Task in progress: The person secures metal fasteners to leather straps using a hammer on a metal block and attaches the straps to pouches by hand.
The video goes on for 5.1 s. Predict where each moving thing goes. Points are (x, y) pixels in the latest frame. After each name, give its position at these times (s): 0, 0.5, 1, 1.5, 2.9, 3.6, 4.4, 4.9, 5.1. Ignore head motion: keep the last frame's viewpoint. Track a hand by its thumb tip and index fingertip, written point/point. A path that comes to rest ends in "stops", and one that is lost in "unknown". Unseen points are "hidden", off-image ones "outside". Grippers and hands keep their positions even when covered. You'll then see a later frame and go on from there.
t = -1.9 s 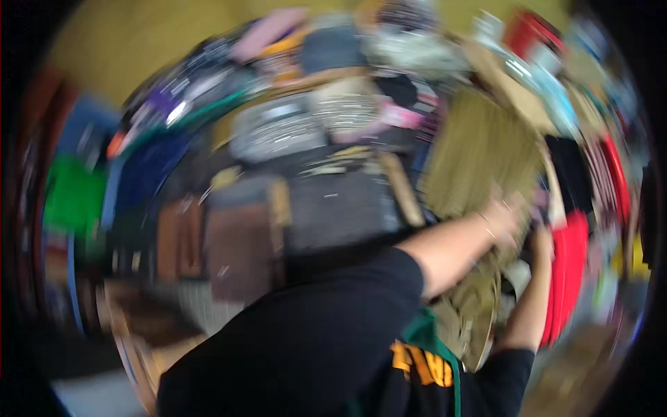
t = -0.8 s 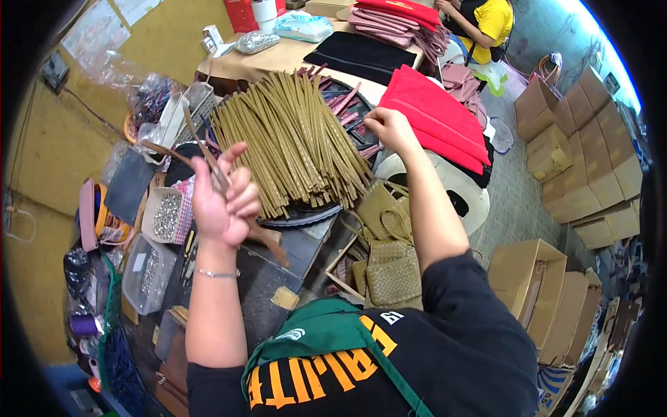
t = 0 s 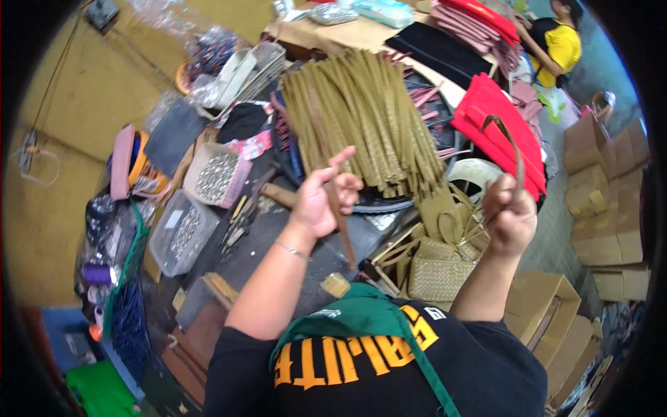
brown leather strap: (516, 162) (318, 207) (316, 209) (229, 339) (139, 347) (155, 357) (169, 351) (181, 344) (183, 340)
pair of brown leather straps: (329, 182) (314, 198) (314, 195) (234, 327) (172, 326) stops
left hand: (327, 168)/(349, 150) (295, 164)/(331, 155) (307, 175)/(331, 155) (138, 360)/(132, 349) (166, 368)/(168, 355) (142, 359)/(140, 348) (149, 354)/(147, 347) (152, 348)/(149, 342) (155, 338)/(153, 332)
right hand: (491, 213)/(482, 195) (351, 279)/(347, 242) (349, 249)/(353, 216) (287, 327)/(273, 317) (172, 354)/(174, 355) (212, 371)/(193, 367) (237, 363)/(221, 355) (257, 354)/(260, 346) (257, 354)/(255, 345)

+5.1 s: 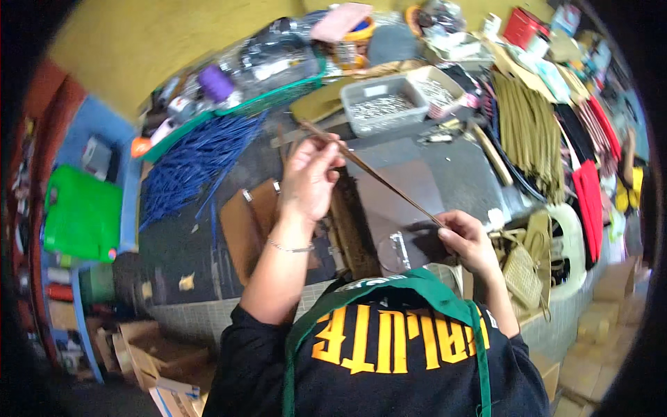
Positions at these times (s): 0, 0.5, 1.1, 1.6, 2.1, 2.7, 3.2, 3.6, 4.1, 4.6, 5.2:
brown woven leather zip pouch: (240, 235) (249, 245) (237, 252) (337, 264) (431, 246) (427, 239) (447, 271) (453, 277) (446, 279) (488, 244) (485, 222)
brown leather strap: (370, 172) (457, 173) (461, 160) (501, 163) (507, 189) (524, 180) (527, 165) (531, 166) (529, 169) (540, 164) (559, 164)
left hand: (333, 147)/(335, 140) (251, 205)/(250, 185) (213, 189)/(219, 195) (420, 163)/(428, 172) (508, 174)/(505, 179) (472, 135)/(476, 145) (498, 179)/(500, 187) (498, 187)/(496, 190) (494, 190)/(492, 193) (510, 160)/(519, 150) (507, 159)/(520, 151)
right hand: (444, 231)/(437, 225) (499, 197)/(501, 194) (452, 168)/(457, 169) (503, 161)/(502, 168) (504, 222)/(511, 219) (525, 183)/(517, 180) (526, 167)/(519, 162) (531, 166)/(526, 168) (532, 165)/(528, 169) (549, 164)/(540, 149) (561, 164)/(554, 145)

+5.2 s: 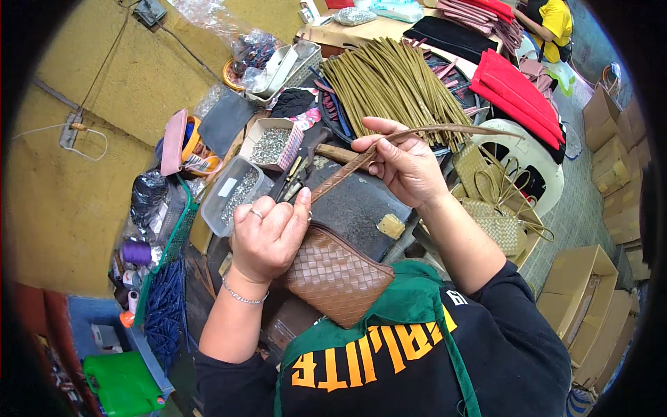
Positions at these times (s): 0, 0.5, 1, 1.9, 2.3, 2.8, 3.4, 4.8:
brown woven leather zip pouch: (333, 276) (332, 274) (349, 268) (337, 261) (303, 258) (280, 254) (308, 294) (307, 313)
brown leather strap: (380, 144) (383, 133) (355, 168) (333, 189) (332, 205) (316, 209) (392, 154) (385, 158)
left hand: (298, 213)/(304, 194) (297, 179)/(299, 184) (309, 153)/(320, 153) (298, 159)/(314, 162) (271, 161)/(286, 162) (252, 165)/(263, 164) (374, 203)/(387, 211) (362, 203)/(366, 201)
right hand: (385, 138)/(365, 121) (360, 149)/(355, 143) (340, 175)/(335, 171) (356, 213)/(353, 225) (358, 224)/(353, 239) (358, 240)/(354, 251) (389, 173)/(378, 172) (380, 168)/(373, 164)

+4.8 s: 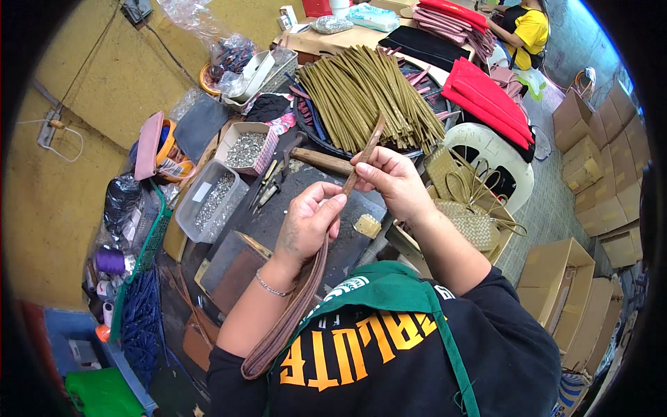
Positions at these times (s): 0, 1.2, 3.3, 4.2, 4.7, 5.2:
brown woven leather zip pouch: (292, 313) (268, 330) (287, 322) (272, 300) (269, 300) (265, 292)
brown leather strap: (364, 156) (389, 149) (348, 160) (301, 201) (308, 208) (313, 213)
left hand: (342, 200)/(346, 198) (326, 238)/(326, 240) (345, 220)/(347, 230) (274, 179)/(294, 179) (266, 180)/(287, 177) (250, 177)/(271, 174)
right hand: (359, 166)/(352, 163) (412, 103)/(404, 107) unknown

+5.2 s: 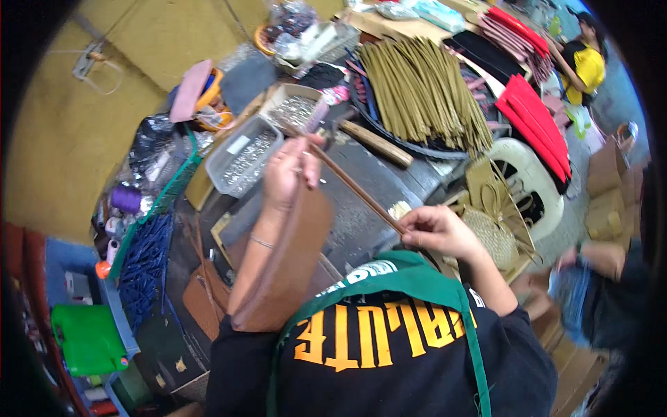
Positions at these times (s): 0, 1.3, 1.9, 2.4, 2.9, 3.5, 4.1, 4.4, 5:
brown woven leather zip pouch: (286, 259) (266, 253) (320, 278) (315, 287) (317, 284) (226, 381) (222, 367) (259, 353) (269, 354)
brown leather strap: (354, 188) (331, 190) (399, 158) (395, 161) (404, 152) (141, 317) (187, 251) (232, 225) (232, 227)
left hand: (296, 138)/(319, 139) (266, 140)/(285, 134) (351, 176)/(354, 145) (357, 194)/(361, 164) (364, 190)/(367, 197) (162, 343)/(172, 338) (194, 303)/(205, 299) (240, 262)/(249, 263) (241, 264)/(250, 264)
right hand: (407, 239)/(400, 226) (413, 249)/(407, 244) (386, 177)/(377, 177) (376, 187)/(374, 182) (374, 181)/(375, 175) (239, 154)/(242, 147) (316, 102)/(319, 96) (313, 106)/(316, 104) (310, 114)/(309, 111)

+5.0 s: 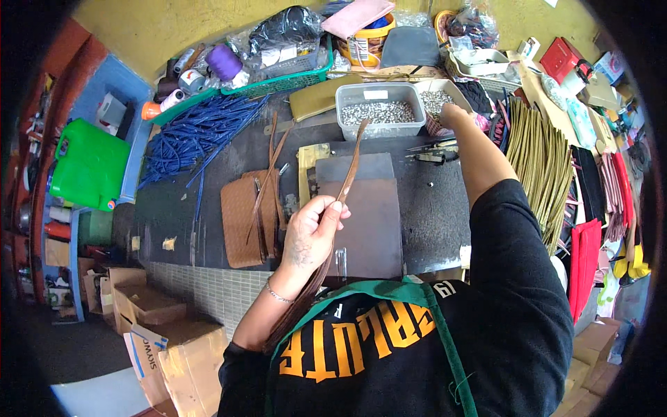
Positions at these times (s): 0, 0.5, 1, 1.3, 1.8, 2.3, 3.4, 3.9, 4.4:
brown woven leather zip pouch: (302, 300) (302, 287) (301, 287) (300, 287) (300, 290) (295, 291) (308, 290) (311, 291) (312, 295)
brown leather strap: (353, 167) (354, 160) (363, 164) (363, 166) (367, 171) (358, 171) (391, 203) (387, 202) (374, 198)
left hand: (338, 204)/(343, 210) (338, 198)/(343, 204) (346, 200)/(346, 200) (348, 206)/(346, 201) (347, 209)/(346, 202) (344, 206)/(344, 205) (352, 227)/(342, 216) (350, 229)/(344, 225) (344, 238)/(337, 237)
right hand: (448, 118)/(447, 114) (444, 98)/(442, 94) (363, 201)/(366, 186) (363, 204)/(368, 191) (357, 208)/(362, 200) (357, 208)/(363, 200) (357, 224)/(353, 216) (365, 225)/(358, 219) (404, 159)/(404, 146)

